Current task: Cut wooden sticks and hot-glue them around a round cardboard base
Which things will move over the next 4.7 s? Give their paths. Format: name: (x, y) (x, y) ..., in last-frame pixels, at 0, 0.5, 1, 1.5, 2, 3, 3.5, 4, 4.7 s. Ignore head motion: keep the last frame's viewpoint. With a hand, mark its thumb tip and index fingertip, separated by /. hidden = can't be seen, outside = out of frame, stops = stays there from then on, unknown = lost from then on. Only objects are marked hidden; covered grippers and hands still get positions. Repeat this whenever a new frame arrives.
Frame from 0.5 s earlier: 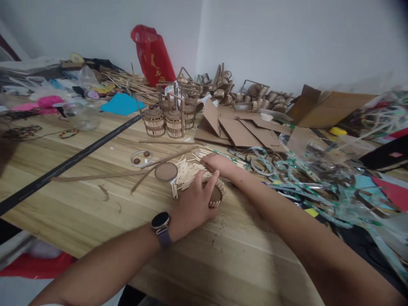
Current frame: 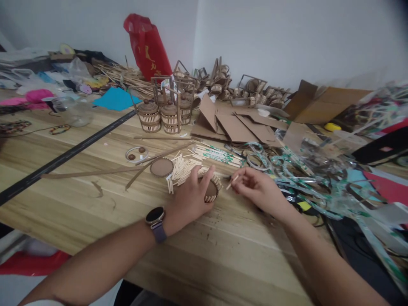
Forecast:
blue hot glue gun: hidden (256, 184) (256, 184) (256, 184) (260, 183) (267, 180) (257, 201) (250, 206) (248, 205)
short wooden stick: (232, 183) (219, 197) hidden hidden hidden hidden hidden hidden hidden
right hand: (232, 182)/(232, 182) (221, 196)/(217, 197) (218, 196)/(216, 197) (218, 195)/(216, 196) (231, 186)/(228, 181) (261, 189)/(263, 192) (246, 208)/(246, 212) (237, 212)/(233, 210) (236, 210)/(231, 209)

